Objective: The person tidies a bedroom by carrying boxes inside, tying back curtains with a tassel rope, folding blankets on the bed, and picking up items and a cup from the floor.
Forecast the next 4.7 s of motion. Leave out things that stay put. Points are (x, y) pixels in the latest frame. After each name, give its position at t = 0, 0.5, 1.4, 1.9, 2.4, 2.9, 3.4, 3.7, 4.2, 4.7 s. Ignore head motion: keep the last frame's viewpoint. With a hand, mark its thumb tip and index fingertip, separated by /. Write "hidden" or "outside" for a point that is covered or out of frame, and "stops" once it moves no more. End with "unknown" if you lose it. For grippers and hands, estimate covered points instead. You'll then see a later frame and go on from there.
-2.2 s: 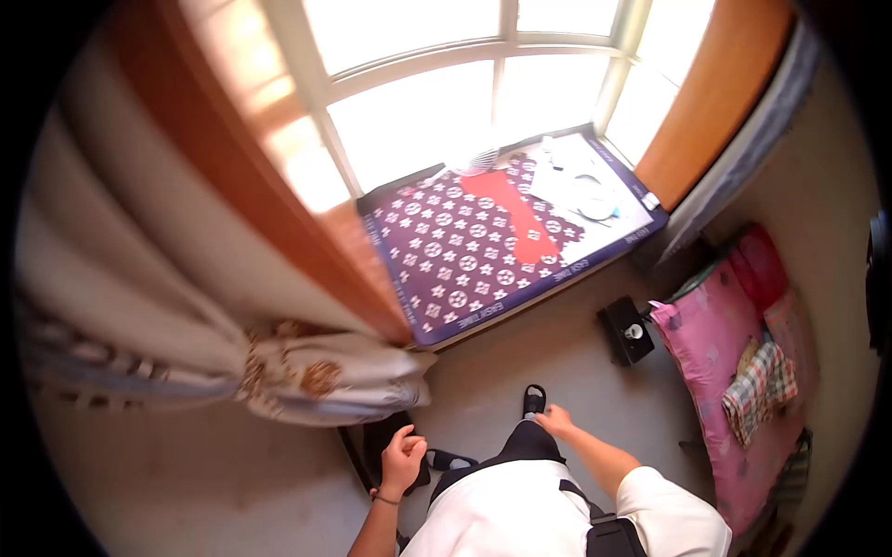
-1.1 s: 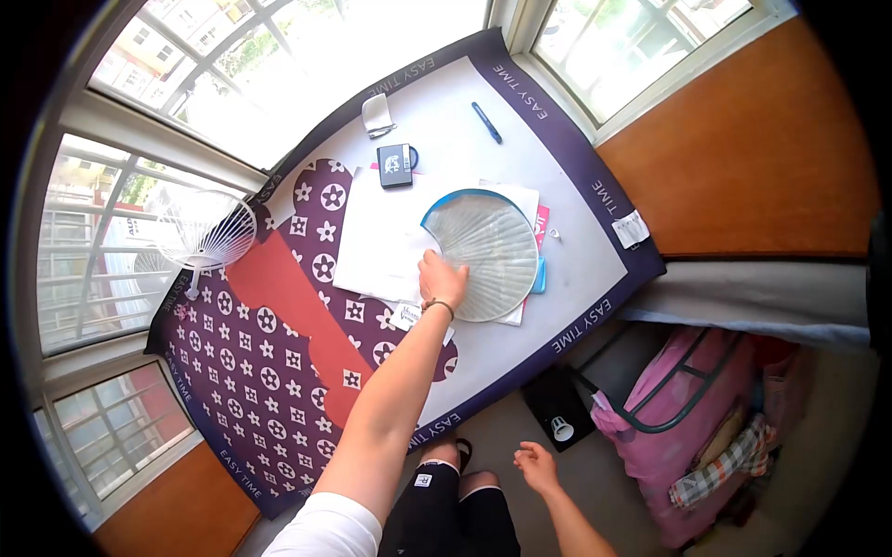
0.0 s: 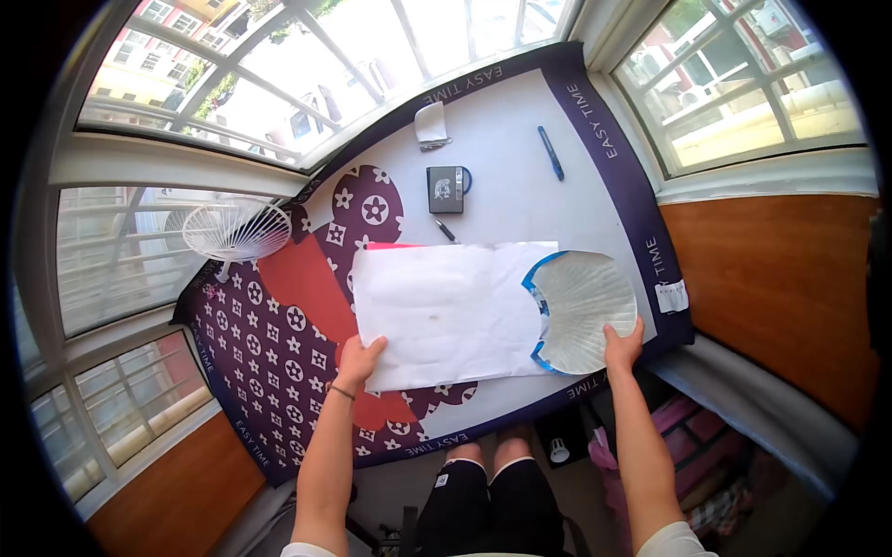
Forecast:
pink paper calendar with white back: (453, 313) (397, 371) (356, 381) (379, 377) (335, 395) (382, 360) (381, 363) (378, 363) (346, 403) (394, 359)
round grey fan cover with blue edge: (583, 312) (595, 299) (595, 299) (595, 299) (595, 299) (595, 299) (598, 289) (517, 348) (363, 367) hidden
small white printed label: hidden hidden hidden hidden (451, 349) (384, 362) (392, 360) (392, 360) hidden hidden
blue face mask: (572, 344) (572, 344) (572, 344) (572, 344) (572, 344) (572, 344) (572, 344) (572, 344) (572, 344) (595, 325)
left hand: (382, 340)/(382, 336) (343, 425)/(338, 416) (309, 442)/(309, 451) (310, 415)/(309, 407) (299, 441)/(297, 434) (334, 418)/(329, 409) (332, 416)/(329, 406) (330, 418)/(329, 408) (313, 435)/(315, 412) (416, 385)/(406, 358)
right hand: (608, 327)/(636, 314) (470, 351)/(483, 335) (445, 369)/(449, 343) (443, 380)/(444, 374) (449, 376)/(470, 363) (378, 389)/(392, 370) (588, 328)/(603, 336) (516, 383)/(518, 370) (393, 402)/(395, 379) (597, 331)/(613, 319)

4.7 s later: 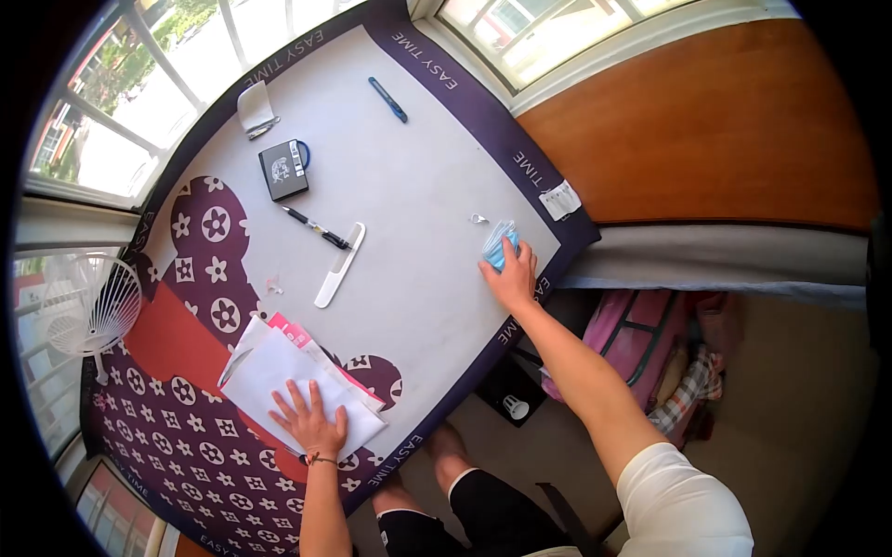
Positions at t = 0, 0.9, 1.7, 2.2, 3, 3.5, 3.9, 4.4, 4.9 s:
pink paper calendar with white back: (300, 390) (307, 387) (303, 386) (295, 380) (289, 382) (294, 387) (269, 444) (266, 485) (258, 473)
blue face mask: (500, 245) (313, 390) (311, 389) (302, 389) (281, 393) (278, 401) (259, 462) (256, 507) (254, 488)
white tissue: (255, 106) (255, 106) (255, 106) (255, 106) (305, 407) (308, 411) (278, 469) (277, 505) (261, 484)
white plastic fan frame: (93, 305) (93, 305) (93, 305) (93, 305) (93, 305) (93, 305) (93, 305) (103, 442) (271, 471)
left hand: (337, 407)/(310, 380) (312, 398)/(291, 375) (310, 400)/(289, 376) (312, 399)/(294, 375) (287, 407)/(264, 413) (288, 406)/(265, 410) (264, 463)/(249, 464) (262, 501)/(250, 499) (241, 488)/(248, 473)
right hand: (500, 260)/(513, 240) (546, 210)/(566, 210) (602, 178)/(578, 181) (260, 107)/(273, 99) (306, 392)/(313, 378) (305, 389)/(305, 371) (160, 306)/(147, 260) (92, 427)/(99, 428) (219, 432)/(221, 425)

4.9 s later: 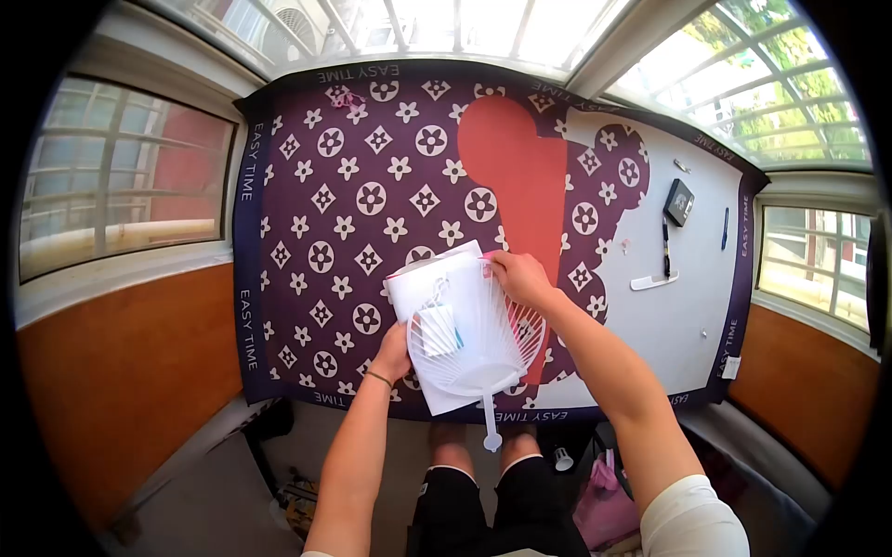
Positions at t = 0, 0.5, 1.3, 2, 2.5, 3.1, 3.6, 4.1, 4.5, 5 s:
pink paper calendar with white back: (449, 323) (510, 326) (540, 370) (548, 380) (563, 377) (705, 491) outside outside outside outside
blue face mask: (452, 331) (497, 335) (518, 382) (529, 395) (542, 388) (676, 468) outside outside outside outside
white tissue: (435, 331) (481, 336) (507, 391) (519, 405) (532, 398) (670, 465) outside outside outside outside
white plastic fan frame: (474, 334) (546, 337) (525, 369) (540, 382) (552, 376) (686, 462) outside outside outside outside
black pen: (666, 251) (666, 251) (655, 241) (703, 291) (703, 291) (703, 291) (703, 291) hidden hidden hidden
white comb: (654, 281) (654, 281) (641, 283) (670, 276) (687, 273) (687, 273) (687, 273) hidden hidden hidden
small black box: (679, 203) (679, 203) (679, 203) (679, 203) (679, 275) (681, 288) (681, 288) hidden hidden hidden
left hand: (413, 315)/(429, 312) (479, 342)/(473, 317) (515, 387)/(503, 361) (525, 398)/(507, 369) (537, 396)/(520, 367) (679, 480)/(678, 451) outside outside outside outside
right hand: (492, 266)/(490, 263) (606, 362)/(664, 334) (665, 261)/(671, 255) (689, 244)/(709, 238) (676, 281)/(695, 260) (701, 551)/(706, 511) outside outside outside outside

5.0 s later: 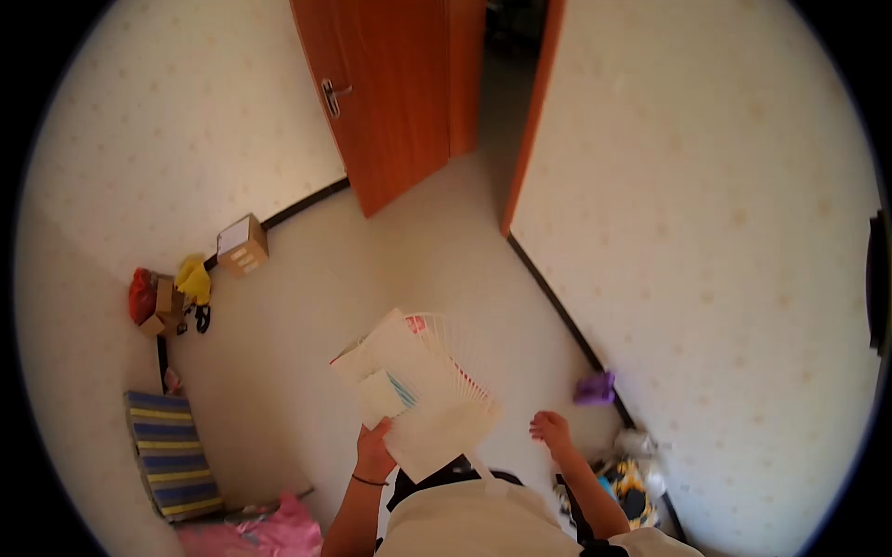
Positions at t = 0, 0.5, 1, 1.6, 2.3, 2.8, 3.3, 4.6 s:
pink paper calendar with white back: (415, 395) (430, 116) (474, 48) (579, 54) (694, 101) (738, 151) (742, 169) hidden
blue face mask: (400, 390) (425, 113) (471, 46) (580, 53) (695, 100) (739, 150) (744, 167) hidden
white tissue: (381, 397) (414, 113) (463, 44) (576, 49) (693, 98) (736, 146) hidden hidden
white plastic fan frame: (425, 379) (443, 113) (482, 48) (586, 58) (698, 104) (740, 155) (746, 172) hidden
left hand: (391, 420)/(392, 395) (414, 118)/(415, 118) (462, 45)/(464, 48) (571, 48)/(575, 52) (689, 94)/(692, 99) (734, 143)/(734, 148) (742, 163)/(741, 166) (674, 164)/(674, 167)
right hand: (538, 416)/(536, 415) outside outside (587, 69)/(589, 77) (694, 104)/(696, 109) (746, 152)/(745, 160) (737, 195)/(735, 198) (628, 100)/(627, 102)

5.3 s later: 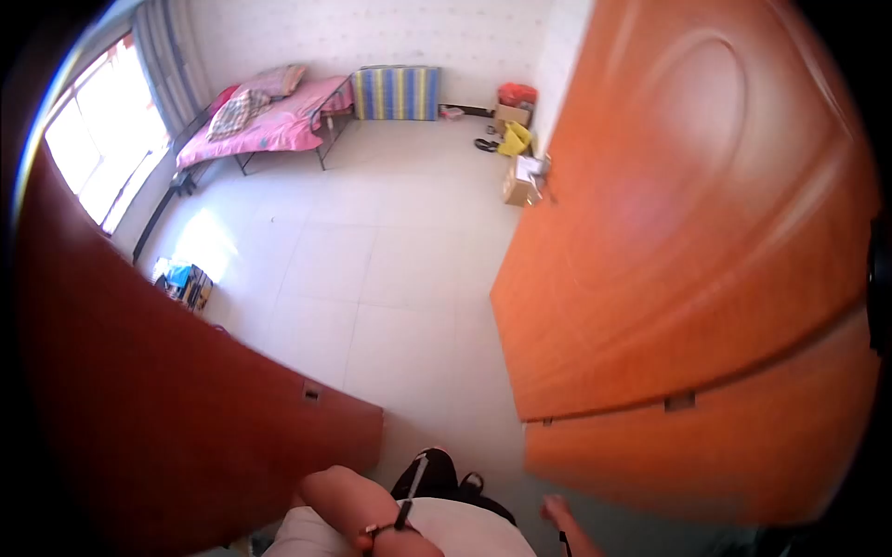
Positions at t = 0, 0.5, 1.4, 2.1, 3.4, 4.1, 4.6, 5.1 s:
grey and orange plaid quilt: (238, 113) (238, 113) (238, 113) (238, 113) (225, 79) (230, 110) (240, 113) (238, 114)
left hand: outside (377, 52)/(363, 33) (267, 173)/(265, 180) (199, 159)/(197, 164) (207, 80)/(211, 80) (192, 130)/(197, 136) (203, 141)/(202, 140) (198, 126)/(199, 128)
right hand: (541, 519)/(538, 524) (522, 300)/(524, 305) (327, 116)/(329, 118) (245, 117)/(249, 119) (214, 49)/(216, 49) (200, 121)/(204, 123) (241, 112)/(246, 113) (223, 138)/(222, 141)

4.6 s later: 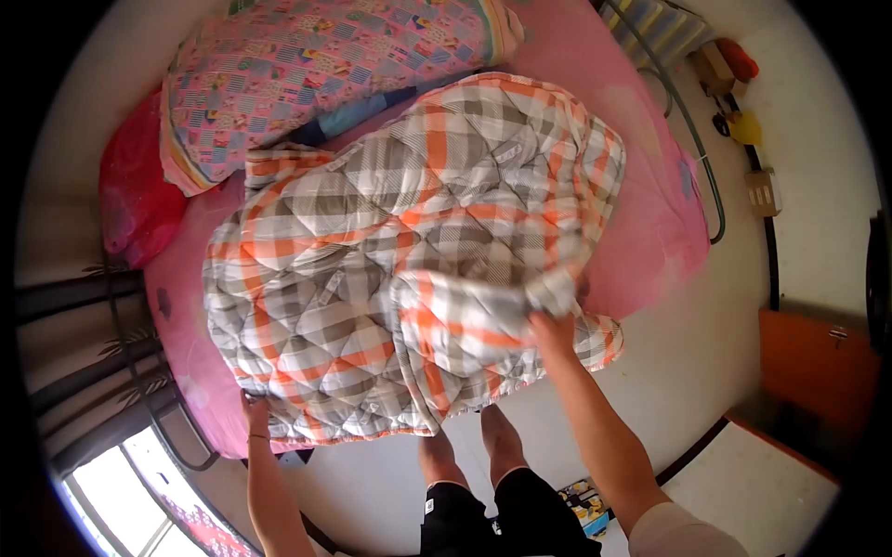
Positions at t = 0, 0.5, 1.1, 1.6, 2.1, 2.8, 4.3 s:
grey and orange plaid quilt: (411, 265) (434, 288) (450, 288) outside hidden (699, 234) (479, 294)
left hand: (261, 394)/(242, 384) (242, 437)/(239, 424) (268, 455)/(274, 445) (152, 533)/(152, 515) unknown
right hand: (536, 309)/(545, 288) (528, 424)/(517, 423) (603, 330)/(596, 332) (837, 377)/(831, 361) unknown

